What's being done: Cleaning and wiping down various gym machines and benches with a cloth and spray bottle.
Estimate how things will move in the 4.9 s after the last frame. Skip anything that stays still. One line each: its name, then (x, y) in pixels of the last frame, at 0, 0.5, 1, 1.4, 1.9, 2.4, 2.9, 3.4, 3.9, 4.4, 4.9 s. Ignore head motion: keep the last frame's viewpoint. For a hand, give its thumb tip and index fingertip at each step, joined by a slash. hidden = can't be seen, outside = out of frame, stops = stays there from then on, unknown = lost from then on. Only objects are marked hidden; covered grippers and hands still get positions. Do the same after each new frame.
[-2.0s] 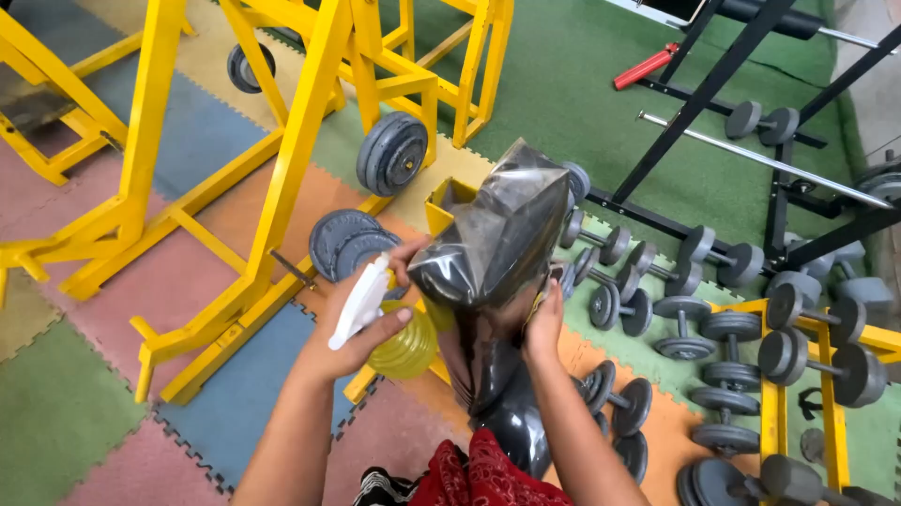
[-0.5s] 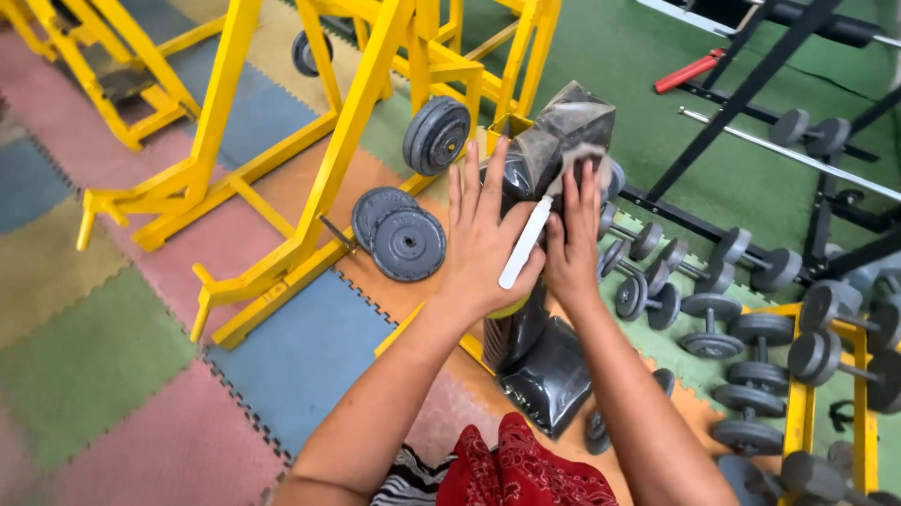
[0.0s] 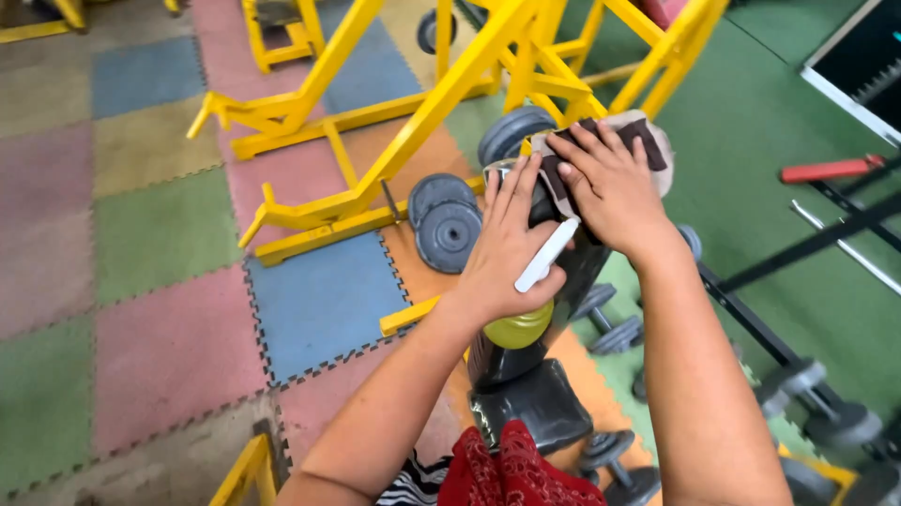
yellow spray bottle with white trigger head: (529, 292) (532, 288) (531, 287) (527, 292) (521, 297) (530, 294) (530, 285) (538, 280) (525, 291) (487, 292) (483, 287)
brown and grey cleaning cloth: (608, 157) (607, 133) (620, 146) (588, 269) (571, 306) (632, 224) (565, 321) (542, 352) (544, 341) (571, 275) (529, 335)
left hand: (556, 268)/(562, 241) (557, 264)/(564, 245) (556, 262)/(564, 243) (554, 272)/(562, 248) (545, 278)/(557, 257) (547, 278)/(564, 255) (542, 276)/(557, 249) (545, 272)/(563, 245) (539, 273)/(555, 251) (511, 291)/(526, 268) (509, 282)/(528, 263)
right hand: (565, 169)/(553, 136) (542, 142)/(549, 138) (572, 164)/(570, 141) (584, 269)/(616, 247) (583, 294)/(596, 282) (668, 183)/(639, 165) (587, 284)/(557, 291) (565, 329)/(536, 331) (569, 307)/(533, 299) (576, 277)/(572, 253) (525, 329)/(544, 321)

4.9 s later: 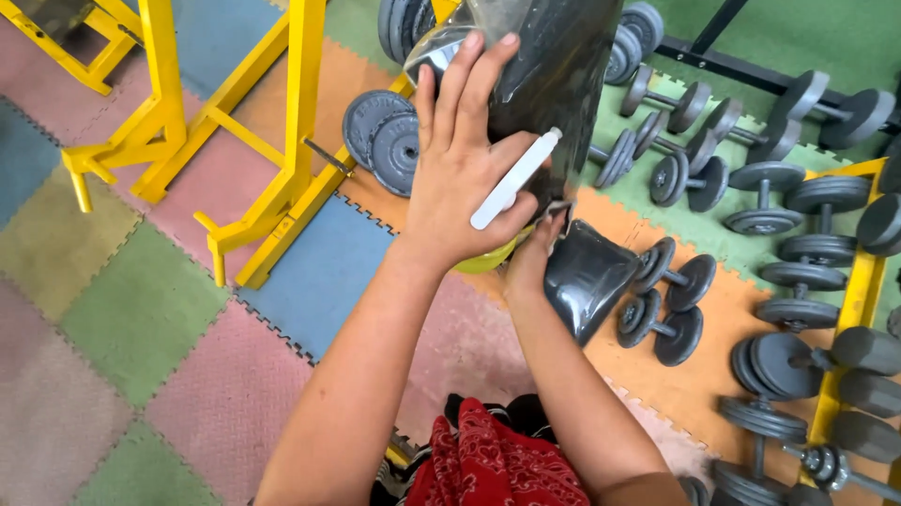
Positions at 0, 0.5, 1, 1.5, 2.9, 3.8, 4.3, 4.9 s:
yellow spray bottle with white trigger head: (498, 214) (502, 198) (516, 207) (502, 225) (603, 185) (613, 189) (612, 180) (608, 180)
brown and grey cleaning cloth: (552, 219) (529, 267) (560, 227) outside (593, 117) (597, 157) (587, 122) (580, 182)
left hand: (524, 190)/(536, 155) (532, 180)/(536, 146) (531, 178)/(547, 148) (536, 193)/(538, 157) (598, 162)/(601, 120) (602, 166)/(601, 130) (608, 163)/(600, 125) (594, 170)/(588, 133)
right hand: (547, 216)/(559, 195) (553, 242)/(516, 236) (571, 183)/(535, 175) (570, 19)/outside (589, 68)/(561, 90) (584, 116)/(563, 126) (581, 81)/(541, 91) (564, 149)/(548, 166)

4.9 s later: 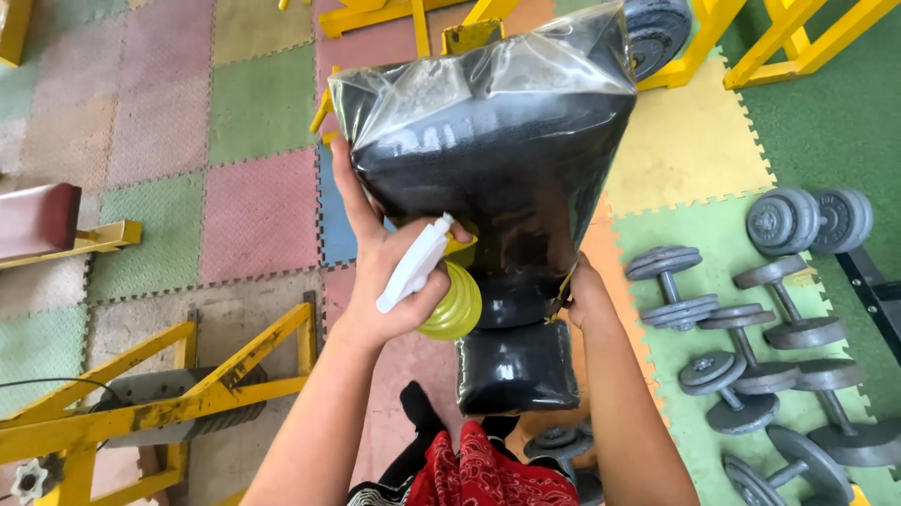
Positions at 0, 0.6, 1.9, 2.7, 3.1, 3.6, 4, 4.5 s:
yellow spray bottle with white trigger head: (436, 288) (466, 317) (414, 414) (351, 503) (362, 478) (421, 444) (453, 415) (420, 419)
brown and grey cleaning cloth: (566, 288) (560, 287) (477, 401) (389, 489) (409, 454) (482, 366) (547, 343) (561, 363)
left hand: (437, 271)/(458, 240) (469, 308)/(477, 275) (427, 417)/(441, 386) (369, 496)/(372, 478) (373, 480)/(379, 447) (429, 442)/(438, 416) (458, 420)/(474, 394) (426, 425)/(442, 402)
right hand: (576, 251)/(557, 253) (576, 246)/(559, 239) (494, 383)/(474, 371) (407, 472)/(385, 458) (407, 430)/(405, 418) (462, 392)/(464, 360) (523, 346)/(544, 323) (541, 362)/(570, 353)

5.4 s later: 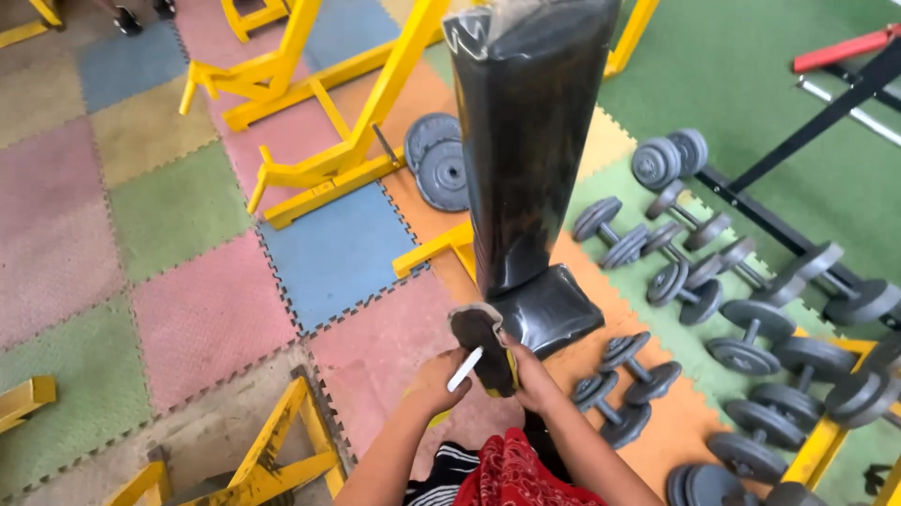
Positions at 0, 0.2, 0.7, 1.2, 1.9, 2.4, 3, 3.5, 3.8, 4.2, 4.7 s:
yellow spray bottle with white trigger head: (453, 385) (459, 370) (513, 193) (541, 150) (539, 158) (501, 162) (502, 169) (500, 164) (503, 161) (500, 164) (494, 168)
brown and grey cleaning cloth: (486, 347) (490, 321) (608, 28) outside outside outside (563, 16) outside outside outside outside
left hand: (467, 378)/(467, 355) (477, 353)/(475, 337) (528, 174)/(530, 127) (556, 121)/(552, 92) (556, 129)/(551, 101) (525, 140)/(519, 114) (524, 139)/(518, 125) (521, 137)/(521, 119) (520, 137)/(524, 113) (522, 139)/(522, 113) (516, 139)/(511, 120)
right hand: (504, 335)/(484, 342) (509, 311)/(492, 313) (605, 70)/(612, 25) (508, 5)/(516, 1) (534, 16)/outside (540, 17)/outside (549, 40)/(535, 6) outside outside outside (569, 5)/outside

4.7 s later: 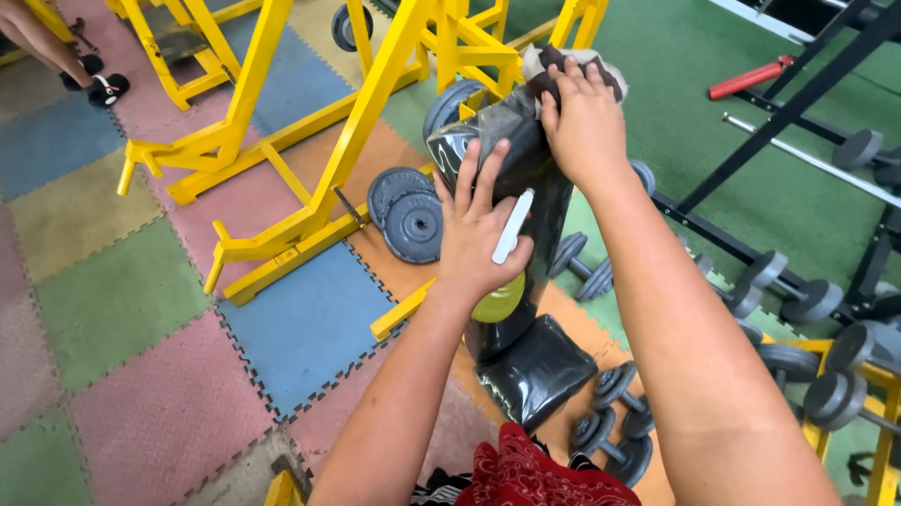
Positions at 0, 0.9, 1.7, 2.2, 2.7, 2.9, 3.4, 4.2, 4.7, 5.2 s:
yellow spray bottle with white trigger head: (501, 268) (513, 271) (520, 277) (491, 431) (453, 431) (443, 422) (427, 401) (322, 320) (306, 292) (312, 227)
brown and grey cleaning cloth: (572, 79) (580, 89) (560, 300) (533, 384) (481, 384) (465, 373) (441, 356) (362, 288) (347, 262) (349, 197)
left hand: (520, 238)/(512, 219) (527, 243)/(523, 220) (532, 254)/(535, 227) (513, 425)/(518, 390) (468, 418)/(467, 400) (456, 409)/(455, 392) (439, 389)/(432, 366) (337, 312)/(338, 300) (321, 289)/(323, 279) (326, 224)/(330, 212)
right hand: (548, 98)/(556, 69) (582, 79)/(569, 85) (579, 269)/(567, 283) (559, 372)/(531, 371) (496, 363)/(479, 369) (479, 353)/(462, 361) (457, 347)/(447, 352) (376, 274)/(363, 277) (361, 251)/(348, 253) (360, 192)/(348, 192)

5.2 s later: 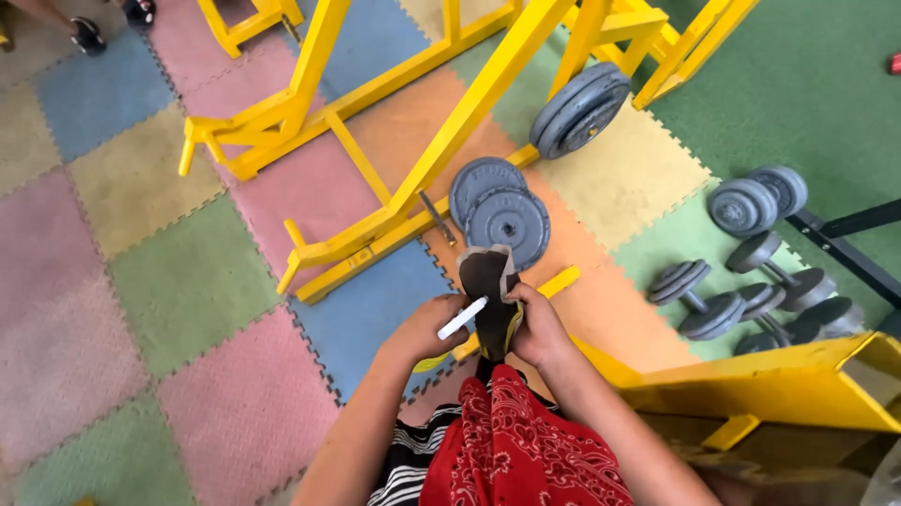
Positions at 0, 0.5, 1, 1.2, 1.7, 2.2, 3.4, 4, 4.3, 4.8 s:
yellow spray bottle with white trigger head: (446, 336) (504, 288) (518, 223) (505, 175) (496, 75) outside outside outside outside outside
brown and grey cleaning cloth: (491, 297) (547, 269) (570, 226) (554, 180) (573, 125) outside outside outside outside outside
left hand: (463, 334)/(467, 315) (509, 294)/(521, 274) (529, 226)/(542, 219) (520, 177)/(527, 172) (520, 74)/(532, 57) outside outside outside outside outside
right hand: (508, 294)/(488, 287) (565, 266)/(551, 259) (589, 226)/(576, 212) (570, 181)/(557, 175) (590, 123)/(582, 117) outside outside outside outside outside

